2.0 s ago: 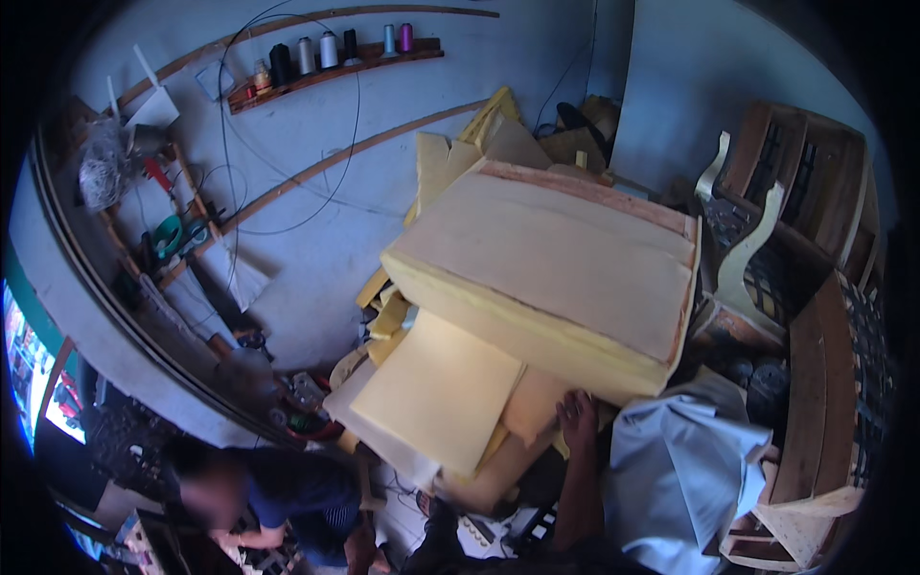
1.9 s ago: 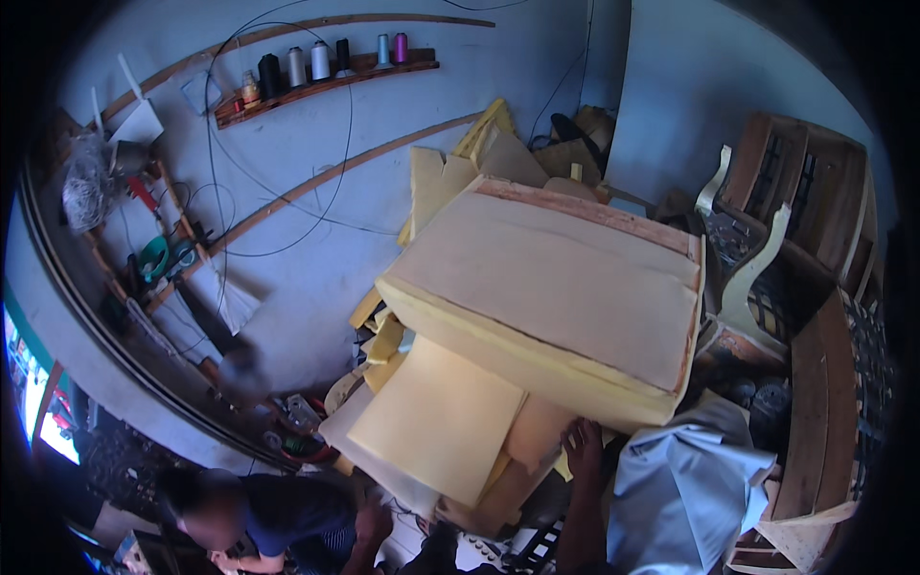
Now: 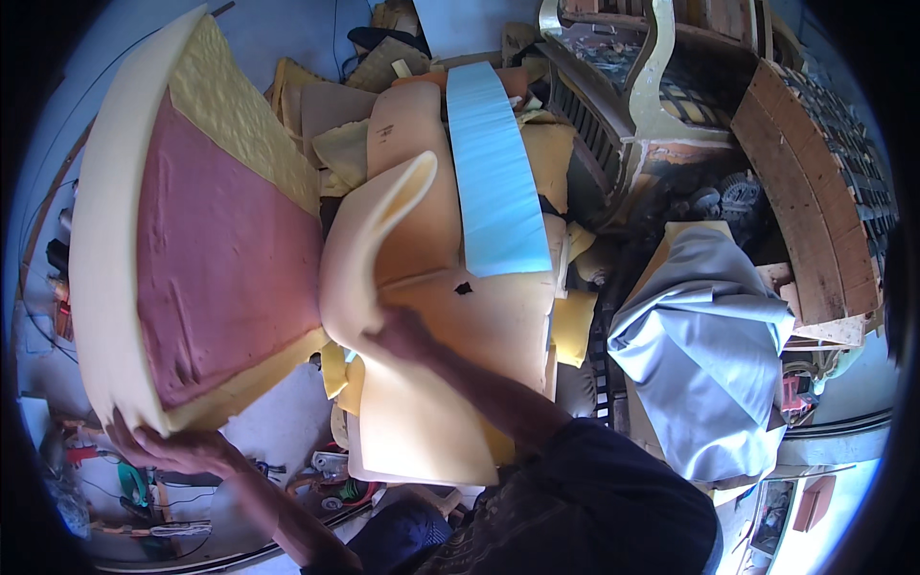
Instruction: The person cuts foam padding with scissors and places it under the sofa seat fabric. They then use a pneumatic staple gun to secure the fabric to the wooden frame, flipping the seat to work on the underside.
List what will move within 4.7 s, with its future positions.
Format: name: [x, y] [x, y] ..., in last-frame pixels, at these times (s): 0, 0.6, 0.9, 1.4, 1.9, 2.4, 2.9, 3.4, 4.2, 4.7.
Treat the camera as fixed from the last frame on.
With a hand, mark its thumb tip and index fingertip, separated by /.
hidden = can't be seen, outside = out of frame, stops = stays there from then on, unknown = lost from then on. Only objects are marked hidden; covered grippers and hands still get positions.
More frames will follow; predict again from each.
large foam-edged seat cushion: [201, 237] [189, 261] [262, 234] [457, 264] hidden hidden hidden hidden hidden hidden
large yellow foam sheet: [391, 323] [502, 252] [676, 185] [784, 433] outside outside hidden hidden hidden hidden
left hand: [139, 434]/[116, 407] [134, 373]/[106, 351] [308, 374]/[224, 361] [572, 421]/[569, 397] [710, 510]/[731, 502] [739, 508]/[748, 484] unknown
right hand: [362, 335]/[373, 317] [595, 237]/[605, 203] [825, 228]/[826, 210] unknown

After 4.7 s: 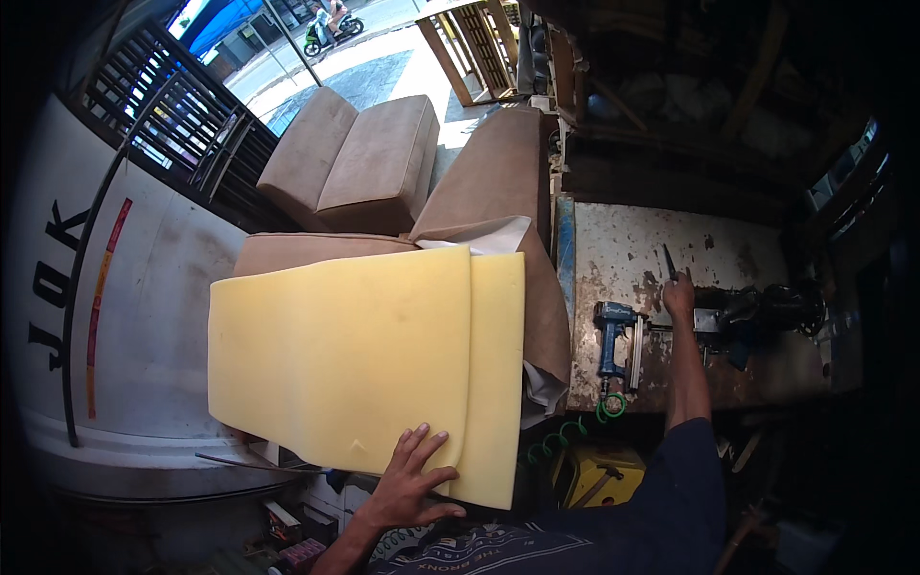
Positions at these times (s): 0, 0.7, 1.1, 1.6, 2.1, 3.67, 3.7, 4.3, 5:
large yellow foam sheet: [367, 367] [332, 375] [339, 381] [330, 360] [316, 360] [316, 376] [312, 375] [308, 369] [281, 369]
black-handled scissors: [671, 270] [676, 279] [679, 406] [459, 539] [367, 502] [343, 478] [344, 477] [333, 460] [343, 425]
left hand: [455, 496]/[449, 473] [369, 455]/[367, 414] [367, 451]/[397, 438] [359, 433]/[386, 421] [365, 439]/[384, 421] [344, 454]/[364, 459] [342, 454]/[362, 460] [336, 457]/[354, 464] [329, 458]/[344, 471]
right hand: [668, 282]/[676, 272] [679, 298]/[691, 285] [660, 425]/[671, 411] [448, 550]/[473, 536] [367, 505]/[394, 500] [356, 478]/[383, 482] [358, 475]/[382, 482] [351, 445]/[378, 451] [359, 414]/[397, 406]

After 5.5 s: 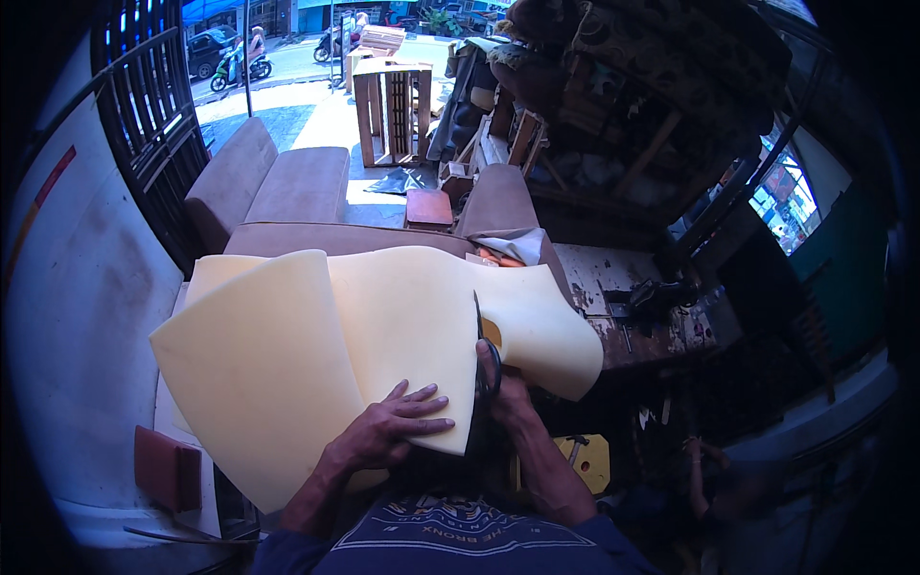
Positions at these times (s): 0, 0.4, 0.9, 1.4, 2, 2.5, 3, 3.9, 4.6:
large yellow foam sheet: [345, 352] [349, 349] [342, 350] [338, 355] [279, 343] [214, 302] [638, 348] hidden hidden
black-handled scissors: [484, 349] [483, 326] [483, 320] [481, 311] [470, 302] [439, 306] stops
left hand: [406, 438]/[452, 428] [408, 435]/[455, 423] [408, 436]/[457, 424] [408, 434]/[455, 421] [321, 422]/[317, 400] [233, 428]/[215, 391] [662, 514]/[685, 445] [611, 554]/[617, 541] [510, 411]/[512, 402]
right hand: [479, 340]/[473, 350] [478, 320]/[464, 328] [475, 316]/[460, 324] [475, 293]/[467, 296] [461, 299]/[470, 316] [354, 484]/[329, 391] [514, 476]/[527, 419] outside/[642, 572] [593, 339]/[590, 335]

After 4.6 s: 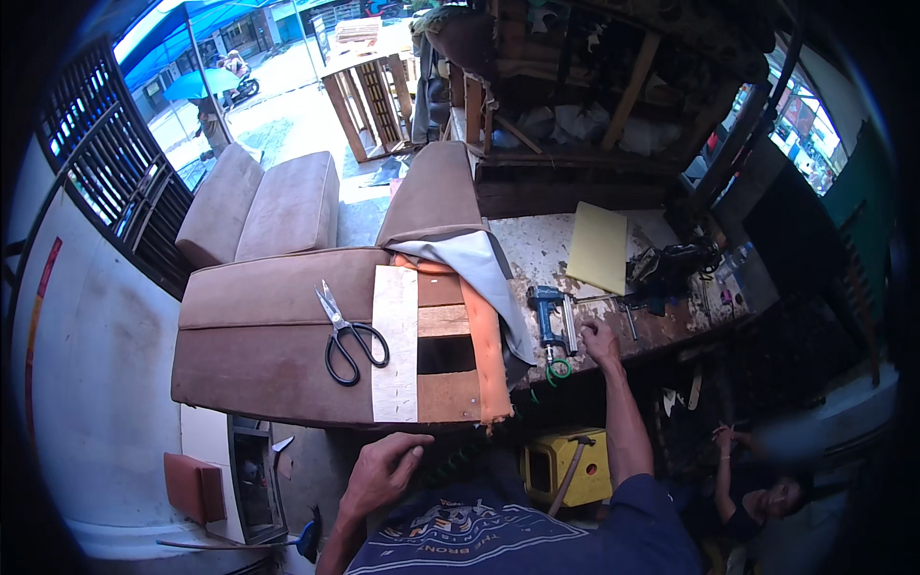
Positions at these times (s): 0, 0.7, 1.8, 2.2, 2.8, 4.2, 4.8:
small cut yellow foam piece: [598, 247] [588, 217] [425, 356] [427, 338] [437, 351] [446, 352] [429, 342]
brown sofa cover fabric: [460, 252] [460, 252] [460, 252] [460, 252] [432, 207] [436, 213] [433, 219]
left hand: [421, 449]/[429, 438] [408, 403]/[414, 400] [376, 435]/[371, 428] [398, 401]/[362, 393] [440, 283]/[420, 259] [453, 257]/[445, 245] [468, 286]/[461, 260]
right hand: [583, 330]/[582, 324] [597, 230]/[597, 223] [409, 265]/[406, 249] [411, 240]/[410, 223] [411, 212]/[408, 203] [450, 244]/[450, 246] [446, 232]/[447, 231]

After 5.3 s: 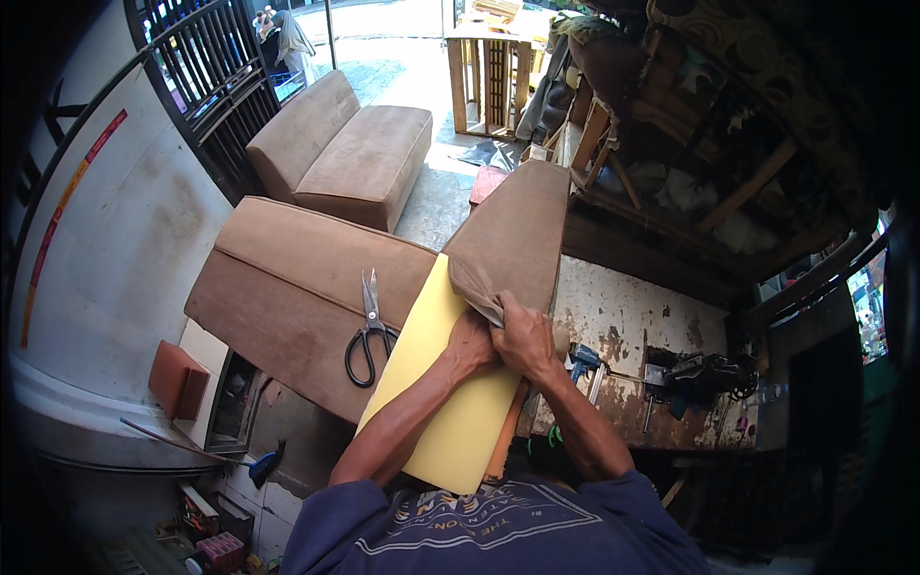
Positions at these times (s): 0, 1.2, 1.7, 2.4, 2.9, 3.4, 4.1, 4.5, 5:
small cut yellow foam piece: [443, 388] [428, 430] [428, 430] [417, 445] [410, 455] [433, 439] [450, 378] [427, 382] [402, 376]
brown sofa cover fabric: [503, 266] [486, 323] [473, 344] [453, 395] [461, 392] [495, 335] [518, 334] [494, 350] [485, 362]
left hand: [509, 338]/[508, 315] [423, 301]/[411, 277] [424, 308]/[420, 301] [378, 348]/[388, 352] [405, 329]/[427, 328] [433, 370]/[452, 354] [457, 452]/[499, 435] [461, 480]/[486, 446] [445, 467]/[461, 447]
right hand: [495, 318]/[500, 301] [421, 360]/[422, 350] [532, 436]/[522, 429] [413, 483]/[429, 485] [475, 469]/[497, 449] [541, 430]/[547, 415] [546, 401]/[551, 384] [485, 438]/[492, 421] [442, 462]/[455, 425]

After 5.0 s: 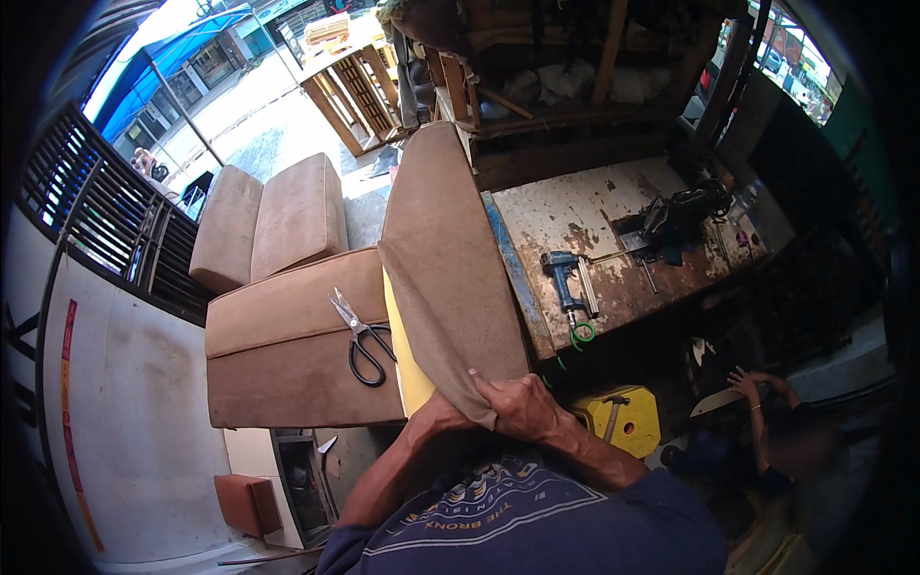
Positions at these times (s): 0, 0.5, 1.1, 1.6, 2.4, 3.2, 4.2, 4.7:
small cut yellow foam piece: [408, 359] [404, 328] hidden hidden hidden hidden hidden hidden
black-handled scissors: [362, 336] [362, 336] [362, 336] [362, 336] [362, 336] [362, 336] [354, 353] [307, 370]
brown sofa cover fabric: [453, 295] [453, 294] [438, 321] [445, 314] [437, 317] [442, 334] [451, 321] [438, 328]
left hand: [492, 416]/[496, 391] [435, 356]/[405, 339] [400, 410]/[406, 432] [388, 420]/[394, 443] [376, 425]/[397, 435] [405, 419]/[412, 423] [407, 437]/[416, 429] [407, 436]/[419, 429]
right hand: [481, 408]/[470, 369] [488, 421]/[453, 405] [489, 424]/[473, 396] [442, 265]/[442, 228] [489, 434]/[468, 398] [433, 348]/[400, 365] [338, 349]/[331, 316] [414, 351]/[395, 351]

